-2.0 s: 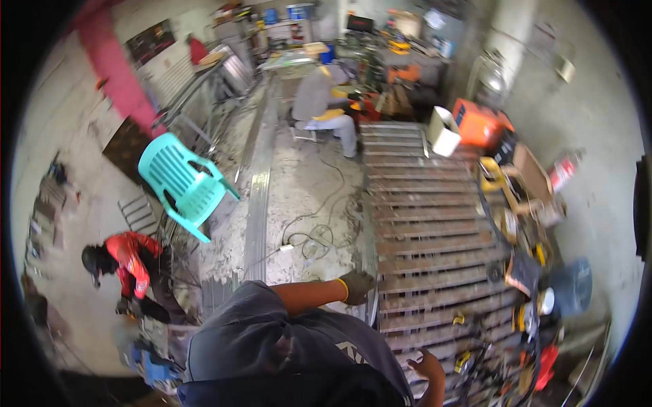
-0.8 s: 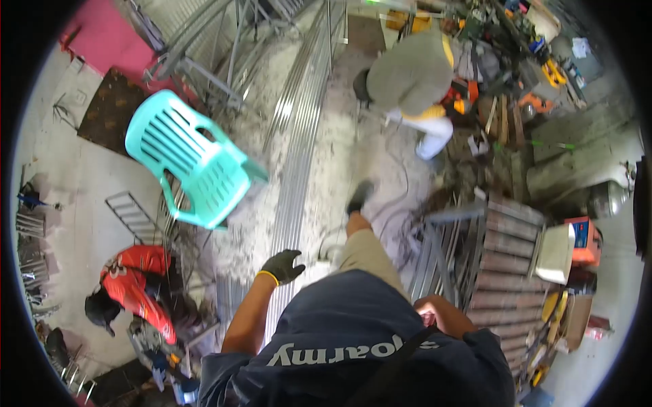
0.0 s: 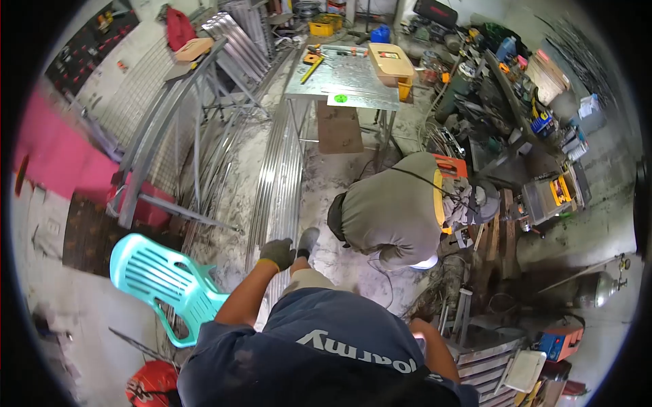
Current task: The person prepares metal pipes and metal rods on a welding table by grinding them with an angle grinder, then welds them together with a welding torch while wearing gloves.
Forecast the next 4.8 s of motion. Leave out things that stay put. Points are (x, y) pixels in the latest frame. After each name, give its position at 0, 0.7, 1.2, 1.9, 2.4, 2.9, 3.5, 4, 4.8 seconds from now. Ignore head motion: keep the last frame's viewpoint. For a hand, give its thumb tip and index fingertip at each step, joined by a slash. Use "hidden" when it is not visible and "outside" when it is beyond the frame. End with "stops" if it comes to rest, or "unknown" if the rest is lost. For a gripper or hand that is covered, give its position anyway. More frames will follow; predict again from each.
flat metal bar with holes: hidden (367, 92) (360, 92) (381, 100) (346, 404) outside outside outside outside
left hand: (295, 251)/(288, 239) (330, 97)/(333, 84) (328, 98)/(326, 98) (323, 141)/(325, 141) (356, 387)/(371, 385) outside outside outside outside
right hand: (403, 332)/(408, 332) (337, 317)/(334, 321) (320, 304)/(317, 310) (329, 311)/(329, 323) outside outside outside outside outside

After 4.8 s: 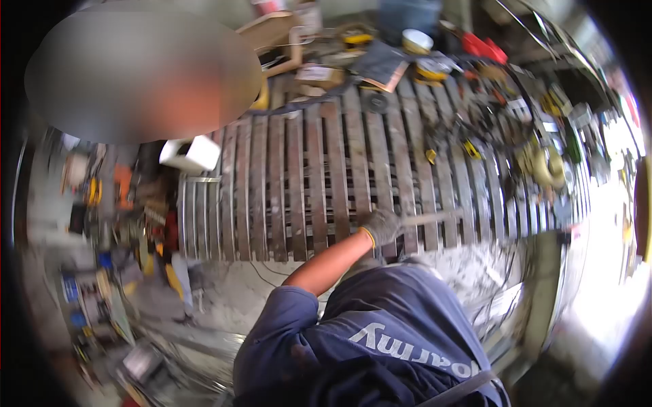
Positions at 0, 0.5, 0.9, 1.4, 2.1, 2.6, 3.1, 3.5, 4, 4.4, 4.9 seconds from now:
flat metal bar with holes: (423, 219) (409, 225) stops
TIG welding torch with black cable: (479, 135) (479, 135) (479, 135) (479, 135) (479, 135) (479, 135) (479, 135) (479, 135) (479, 135) (475, 136) (551, 6)
yellow and black tape measure: (471, 149) (471, 149) (471, 149) (471, 149) (471, 149) (471, 149) (484, 160) (494, 171) (514, 184) (527, 193) (542, 205)
loose dark work glove with yellow cuff: (433, 140) (433, 140) (433, 140) (433, 140) (433, 140) (433, 140) (433, 140) (431, 127) (463, 124) (486, 123) (486, 123)
left hand: (404, 229)/(398, 219) (277, 189)/(273, 192) (175, 134)/(174, 135) (177, 128)/(174, 129) (212, 141)/(205, 134) (370, 223)/(367, 202) (442, 178)/(437, 152) (440, 130)/(433, 130) (499, 102)/(488, 88) (418, 206)/(401, 192) (390, 235)/(371, 224)
right hand: (445, 375)/(446, 368) (471, 260)/(475, 244) (423, 292)/(419, 282) (389, 354)/(400, 353) (429, 285)/(440, 276) (460, 179)/(462, 176) (476, 155)/(471, 137) (501, 179)/(495, 158) (532, 186)/(534, 180) (489, 144)/(489, 136) (570, 19)/(565, 12)

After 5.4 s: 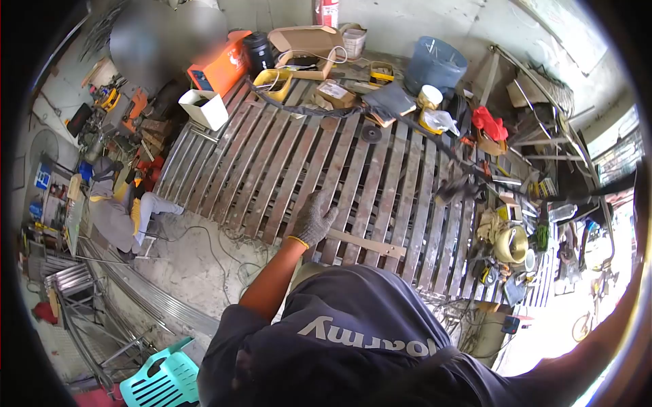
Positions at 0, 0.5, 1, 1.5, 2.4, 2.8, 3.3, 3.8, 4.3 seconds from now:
TIG welding torch with black cable: (469, 119) (357, 162) (322, 187) stops

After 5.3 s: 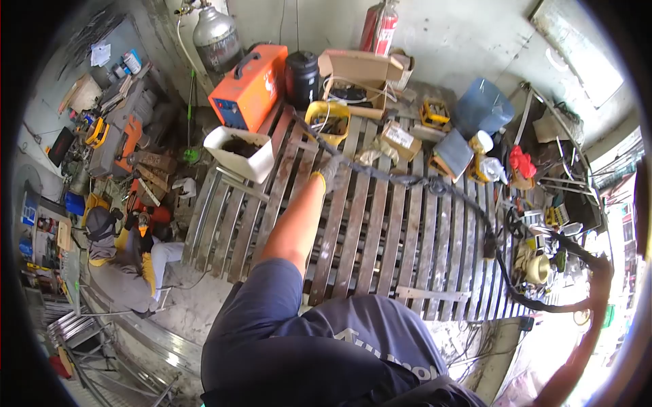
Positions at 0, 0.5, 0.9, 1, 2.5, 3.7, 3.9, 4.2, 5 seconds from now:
TIG welding torch with black cable: (576, 249) hidden hidden hidden (514, 375) (534, 346) (537, 350) (536, 362) (536, 339)
left hand: (342, 154)/(343, 164) (441, 264)/(437, 271) (472, 268)/(469, 272) (453, 311)/(455, 308) (497, 264)/(510, 244) (551, 353)/(549, 352) (548, 356)/(544, 356) (543, 368)/(539, 365) (547, 336)/(541, 343)

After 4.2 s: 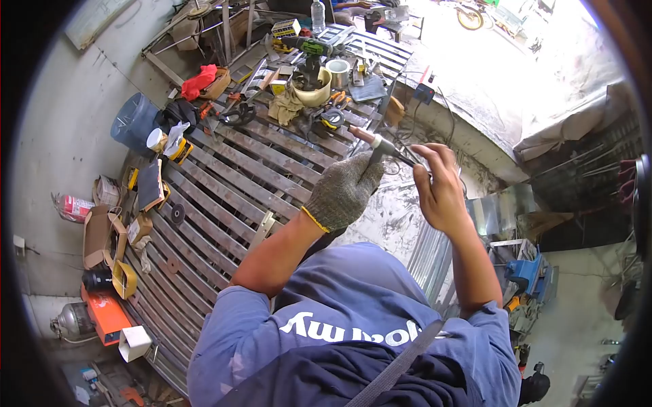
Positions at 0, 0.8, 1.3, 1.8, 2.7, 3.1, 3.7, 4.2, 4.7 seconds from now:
TIG welding torch with black cable: (373, 168) (320, 161) (285, 196) (263, 199) (249, 251) (249, 260) (263, 266) (289, 298) (303, 289)
thin tungsten electrode rod: hidden hidden hidden hidden hidden (164, 229) (131, 220) (155, 252) (151, 237)
left hand: (381, 166)/(378, 167) (315, 144)/(334, 153) (257, 186)/(271, 176) (251, 191)/(258, 177) (169, 230)/(180, 208) (166, 234)/(170, 212) (122, 225)/(125, 210) (160, 269)/(166, 260) (141, 234)/(144, 226)
right hand: (417, 165)/(420, 149) (352, 133)/(359, 130) (308, 214)/(309, 223) (292, 228)/(295, 235) (258, 287)/(253, 284) (255, 294)/(249, 290) (265, 298)/(255, 292) (280, 323)/(285, 313) (295, 311)/(297, 307)

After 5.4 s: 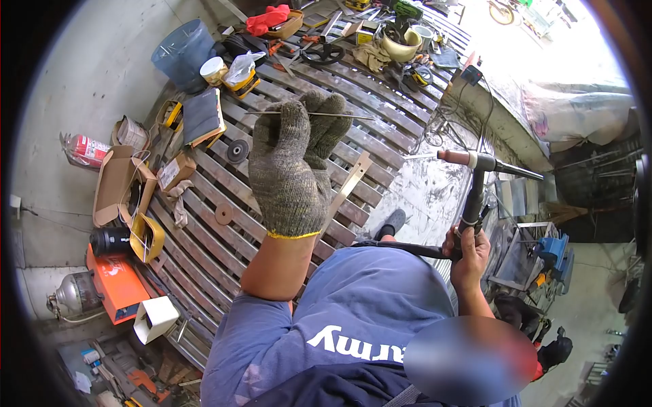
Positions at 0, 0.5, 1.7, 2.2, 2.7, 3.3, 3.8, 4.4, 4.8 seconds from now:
TIG welding torch with black cable: (474, 200) (472, 198) (453, 192) (380, 133) (353, 138) hidden hidden hidden hidden
thin tungsten electrode rod: (309, 115) (305, 115) (359, 163) hidden hidden hidden hidden hidden hidden
left hand: (291, 107)/(304, 99) (286, 108)/(300, 100) (357, 171)/(363, 164) (351, 228)/(355, 219) (281, 257)/(274, 255) (344, 308)/(331, 309) (453, 331)/(449, 335) (449, 379)/(446, 376) outside
right hand: (470, 227)/(456, 230) (469, 225)/(454, 227) (453, 215)/(449, 213) (387, 153)/(396, 139) (367, 155)/(369, 148) (334, 232)/(305, 229) (454, 327)/(453, 341) (433, 376)/(431, 381) outside

